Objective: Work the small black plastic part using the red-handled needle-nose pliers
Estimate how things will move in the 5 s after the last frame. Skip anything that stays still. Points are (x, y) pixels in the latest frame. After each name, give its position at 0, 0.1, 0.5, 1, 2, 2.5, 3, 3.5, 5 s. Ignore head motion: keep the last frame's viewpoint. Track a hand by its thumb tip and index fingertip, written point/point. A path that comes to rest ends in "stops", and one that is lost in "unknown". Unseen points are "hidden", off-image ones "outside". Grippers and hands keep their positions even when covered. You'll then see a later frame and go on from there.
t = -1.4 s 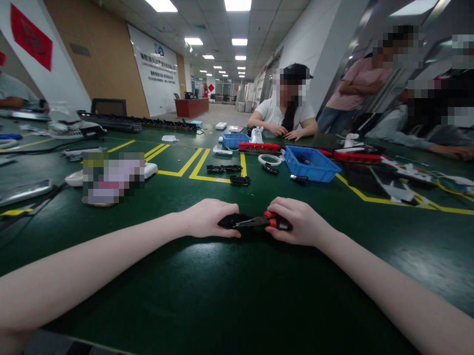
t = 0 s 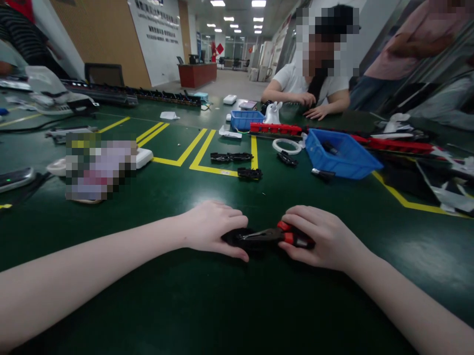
small black plastic part: (240, 239) (240, 239) (242, 238) (242, 238) (240, 250) (239, 254) (239, 254) (237, 246) (236, 243)
left hand: (248, 260)/(238, 233) (248, 259)/(238, 233) (249, 256)/(237, 233) (249, 250)/(237, 233) (240, 252)/(238, 238) (242, 245)/(242, 244) (243, 247)/(242, 248) (232, 262)/(245, 237) (241, 265)/(244, 237)

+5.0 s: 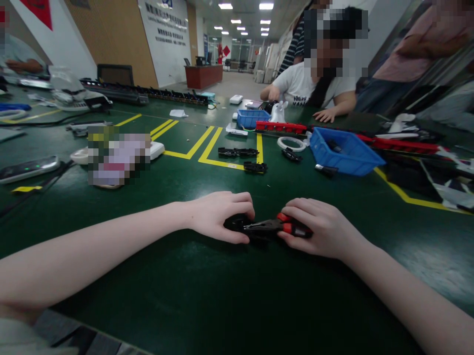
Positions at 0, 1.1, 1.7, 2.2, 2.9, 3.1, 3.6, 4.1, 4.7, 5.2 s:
red-handled needle-nose pliers: (276, 225) (283, 220) (298, 220) (285, 228) (292, 220) (290, 220) (293, 217) (292, 219) (280, 228) (283, 223)
small black plastic part: (244, 226) (249, 232) (252, 234) (249, 227) (252, 226) (251, 221) (256, 226) (253, 226) (246, 225) (247, 226)
left hand: (248, 244)/(251, 221) (243, 239)/(258, 212) (246, 244)/(257, 221) (250, 242)/(248, 220) (257, 246)/(260, 217) (263, 231)/(264, 226) (258, 221)/(258, 227) (253, 239)/(261, 211) (249, 241)/(253, 220) (249, 242)/(253, 218)
right hand: (281, 230)/(281, 217) (288, 227)/(287, 212) (306, 225)/(304, 209) (293, 234)/(294, 220) (298, 227)/(299, 215) (294, 226)/(296, 215) (297, 224)/(299, 214) (296, 227)/(298, 216) (284, 234)/(284, 221) (288, 228)/(288, 212)

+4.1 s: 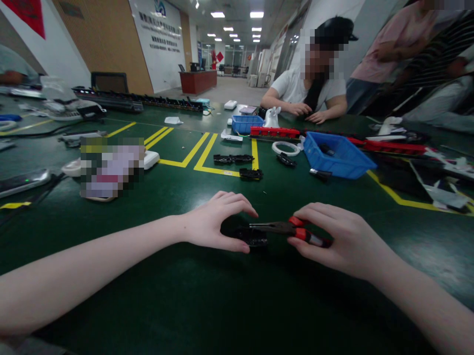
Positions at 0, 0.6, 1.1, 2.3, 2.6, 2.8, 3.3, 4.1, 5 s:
red-handled needle-nose pliers: (288, 228) (276, 237) (280, 232) (282, 218) stops
left hand: (250, 250)/(257, 220) (246, 252)/(249, 229) (246, 253)/(249, 227) (251, 248)/(253, 227) (252, 249)/(252, 227) (251, 247)/(252, 228) (258, 256)/(256, 231) (255, 256)/(256, 230) (254, 259)/(255, 232)
right hand: (292, 236)/(293, 224) (280, 244)/(280, 230) (284, 237)/(284, 221) (253, 246)/(242, 241) (251, 244)/(247, 247) (250, 245)/(249, 251) (274, 231)/(266, 233) (266, 236)/(259, 238) (259, 241)/(254, 243)

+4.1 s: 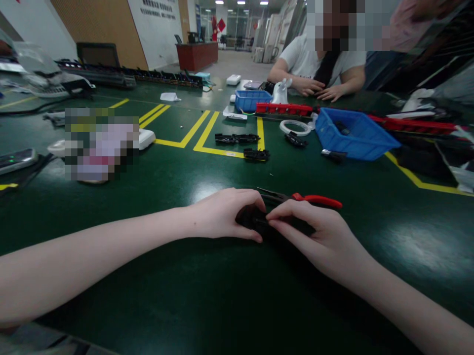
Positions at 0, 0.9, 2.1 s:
left hand: (261, 241)/(263, 214) (261, 244)/(262, 216) (264, 245)/(256, 222)
right hand: (275, 220)/(267, 222) (267, 226)/(262, 228) (264, 227)/(261, 236)

